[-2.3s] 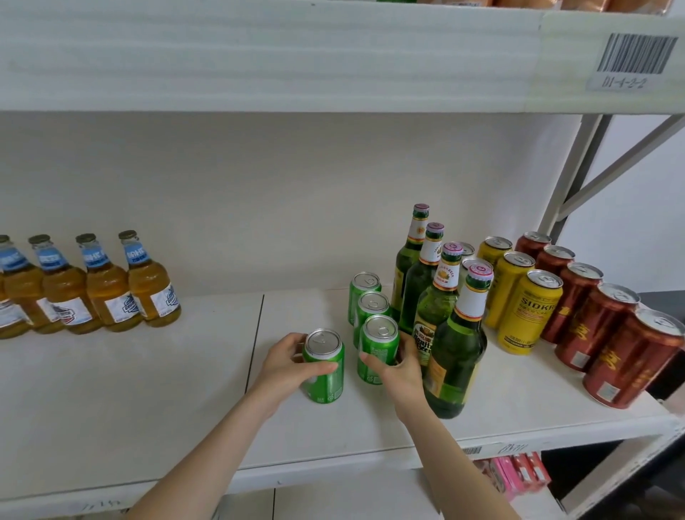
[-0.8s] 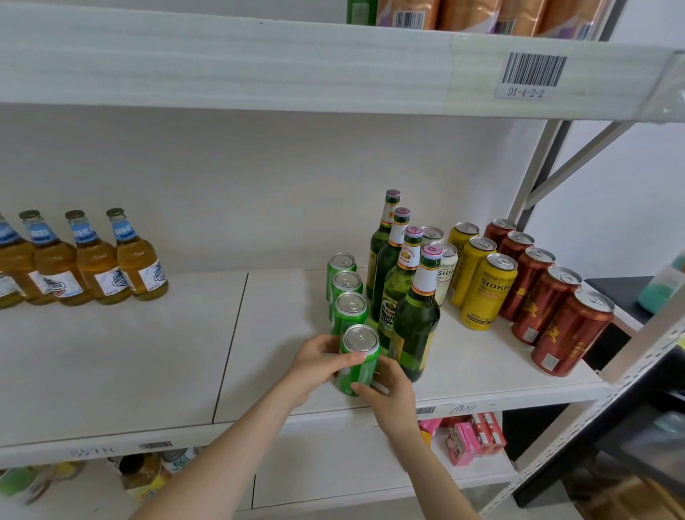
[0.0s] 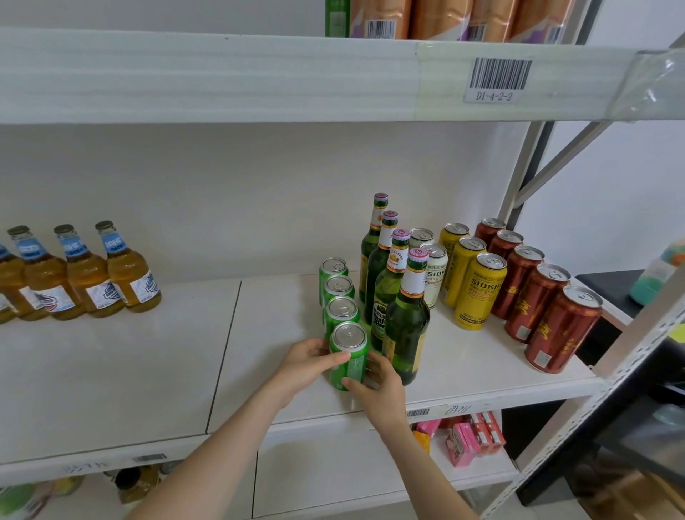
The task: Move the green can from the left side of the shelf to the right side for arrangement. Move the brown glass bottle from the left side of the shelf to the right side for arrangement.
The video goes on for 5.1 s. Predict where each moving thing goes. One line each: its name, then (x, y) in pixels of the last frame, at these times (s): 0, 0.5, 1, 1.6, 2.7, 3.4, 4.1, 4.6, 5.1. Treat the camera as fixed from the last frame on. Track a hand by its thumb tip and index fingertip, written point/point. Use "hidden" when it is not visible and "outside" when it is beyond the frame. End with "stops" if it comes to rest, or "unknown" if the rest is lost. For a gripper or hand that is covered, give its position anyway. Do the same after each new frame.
brown glass bottle with blue neck label: (132, 273) (132, 273) (132, 273) (132, 273) (131, 274) (135, 286) (130, 323) (137, 341) (204, 377)
brown glass bottle with blue neck label: (91, 279) (91, 279) (91, 279) (91, 279) (99, 280) (102, 289) (65, 331) (77, 352) (133, 392)
left hand: (348, 354)/(342, 348) (287, 392)/(275, 365) (181, 438)/(178, 396) (54, 445)/(58, 403) (77, 254)/(70, 233) (80, 252)/(83, 250) (28, 274)/(33, 270) (34, 292)/(40, 295) (90, 330)/(95, 333)
right hand: (344, 383)/(363, 354) (339, 417)/(364, 380) (242, 444)/(269, 389) (118, 425)/(155, 374) (108, 279)/(142, 255) (105, 291)/(137, 267) (100, 320)/(133, 301) (105, 339)/(141, 314) (170, 382)/(206, 348)

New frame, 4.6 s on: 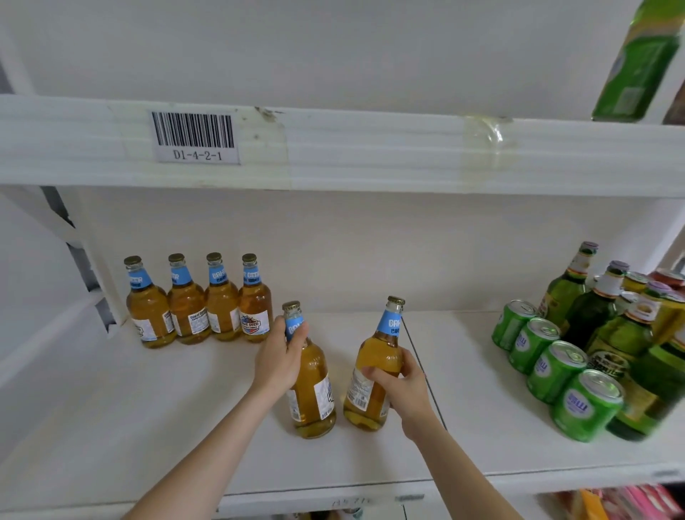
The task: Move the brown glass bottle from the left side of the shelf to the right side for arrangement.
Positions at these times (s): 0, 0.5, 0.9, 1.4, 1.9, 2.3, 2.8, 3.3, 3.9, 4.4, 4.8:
brown glass bottle with blue neck label: (375, 373) (479, 421) (540, 427) (517, 368) (489, 327) (476, 319) stops
brown glass bottle with blue neck label: (308, 380) (397, 430) (460, 431) (460, 367) (446, 328) (440, 319) (441, 319) (436, 322) (439, 322) (443, 318) (442, 317)
left hand: (304, 321)/(299, 323) (396, 364)/(385, 366) (465, 365)/(452, 364) (473, 317)/(460, 320) (459, 291)/(447, 291) (452, 287)/(441, 284) (456, 295)/(438, 287) (446, 333)/(427, 311) (446, 334)/(429, 311) (441, 331)/(427, 314) (436, 359)/(413, 365)
right hand: (365, 370)/(382, 347) (470, 422)/(481, 389) (534, 427)/(543, 392) (509, 367)/(525, 342) (478, 330)/(499, 308) (464, 325)/(482, 302) (467, 332)/(487, 306) (473, 333)/(488, 314) (471, 331)/(485, 313) (474, 338)/(490, 318) (483, 382)/(491, 359)

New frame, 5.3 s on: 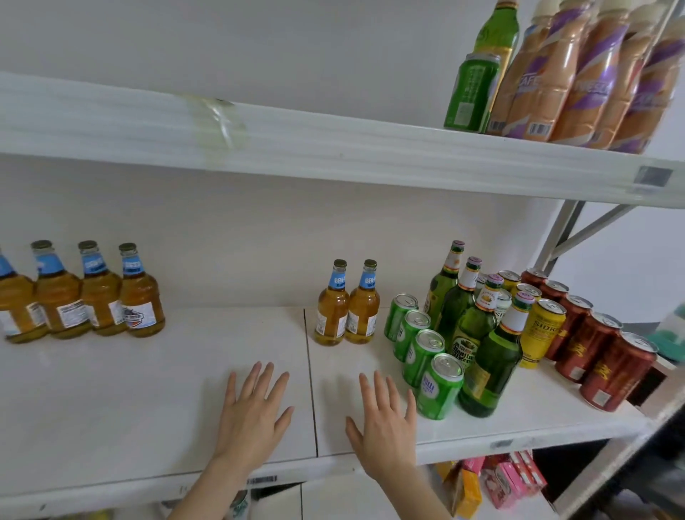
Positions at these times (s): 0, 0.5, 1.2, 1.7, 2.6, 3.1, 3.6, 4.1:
brown glass bottle with blue neck label: (140, 298) (140, 298) (140, 298) (140, 298) (138, 299) (138, 315) (120, 331) (128, 347)
brown glass bottle with blue neck label: (104, 296) (104, 296) (104, 296) (104, 296) (112, 302) (99, 314) (60, 338) (59, 358)
left hand: (290, 397)/(274, 400) (205, 478)/(192, 472) outside/(14, 455) (49, 367)/(52, 335) (105, 264)/(96, 267) (90, 280)/(85, 282) (49, 301)/(48, 292) (41, 307)/(44, 297)
right hand: (350, 424)/(365, 395) (288, 471)/(308, 460) (68, 491)/(127, 430) (91, 350)/(127, 310) (118, 305)/(153, 287) (115, 324)/(153, 296) (95, 341)/(136, 310) (108, 350)/(148, 328)

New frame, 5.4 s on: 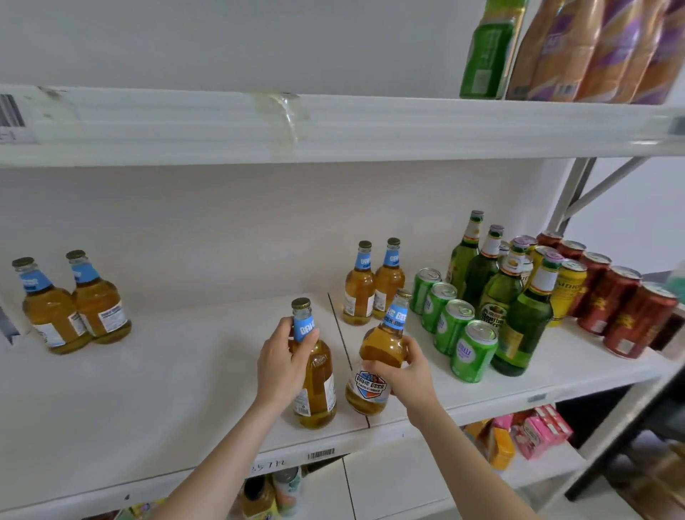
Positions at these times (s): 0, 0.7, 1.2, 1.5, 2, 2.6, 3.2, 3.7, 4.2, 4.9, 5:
brown glass bottle with blue neck label: (379, 360) (411, 307) (407, 303) (403, 302) stops
brown glass bottle with blue neck label: (311, 373) (368, 322) (370, 309) (372, 306) (364, 313) stops
left hand: (315, 328)/(304, 321) (371, 290)/(363, 287) (377, 283)/(368, 276) (379, 282)/(367, 276) (370, 337)/(355, 315) (371, 334)/(355, 315) (363, 329)/(351, 315) (331, 353)/(315, 355) (279, 419)/(264, 405) (100, 500)/(95, 450) (74, 492)/(71, 442)
right hand: (363, 366)/(388, 338) (396, 317)/(415, 291) (392, 316)/(408, 288) (389, 316)/(404, 288) (394, 329)/(410, 303) (393, 322)/(409, 301) (395, 325)/(413, 303) (383, 366)/(402, 335) (346, 416)/(364, 367) (167, 484)/(206, 421) (142, 481)/(184, 422)

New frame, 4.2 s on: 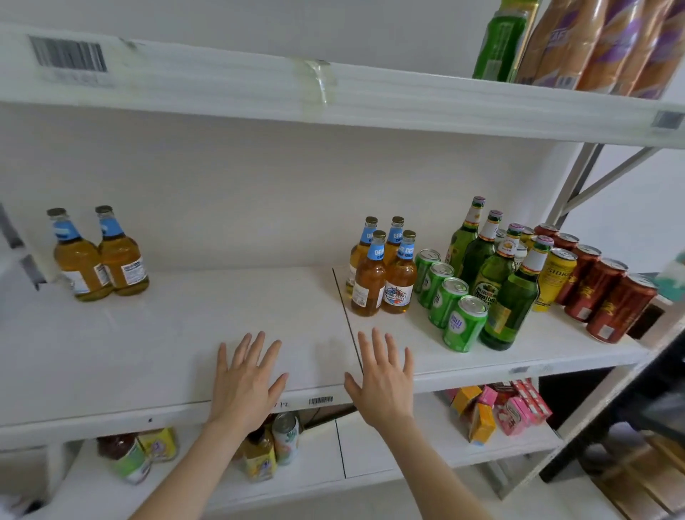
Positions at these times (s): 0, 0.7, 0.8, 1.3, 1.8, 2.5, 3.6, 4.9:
brown glass bottle with blue neck label: (122, 259) (122, 259) (122, 259) (122, 259) (122, 259) (126, 262) (142, 304) (288, 396)
brown glass bottle with blue neck label: (81, 263) (81, 263) (81, 263) (81, 263) (81, 263) (83, 268) (53, 333) (180, 415)
left hand: (284, 365)/(270, 356) (126, 418)/(121, 378) (102, 411)/(99, 370) (73, 332)/(67, 305) (65, 268)/(49, 248) (75, 245)/(76, 240) (25, 290)/(35, 295) (164, 364)/(173, 368)
right hand: (344, 368)/(363, 327) (185, 409)/(220, 361) (162, 406)/(200, 362) (129, 340)/(165, 309) (112, 274)/(145, 249) (101, 267)/(138, 249) (124, 299)/(154, 290) (264, 399)/(300, 374)

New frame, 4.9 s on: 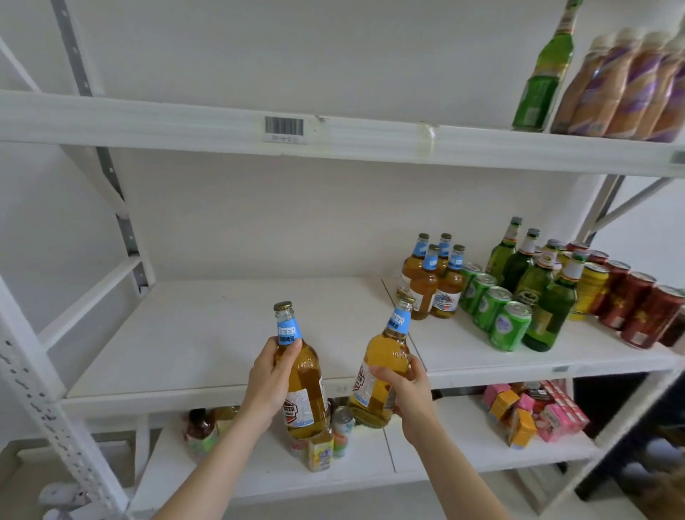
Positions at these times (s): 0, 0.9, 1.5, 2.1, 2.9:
brown glass bottle with blue neck label: (382, 371) (486, 338) (479, 308) (474, 310) (466, 309)
brown glass bottle with blue neck label: (300, 382) (430, 337) (437, 310) stops
left hand: (297, 338)/(299, 343) (434, 305)/(426, 300) (442, 288)/(435, 281) (449, 294)/(435, 287) (449, 321)/(427, 307)
right hand: (368, 370)/(389, 355) (476, 336)/(489, 323) (471, 312)/(478, 296) (462, 320)/(475, 297) (457, 323)/(468, 303)

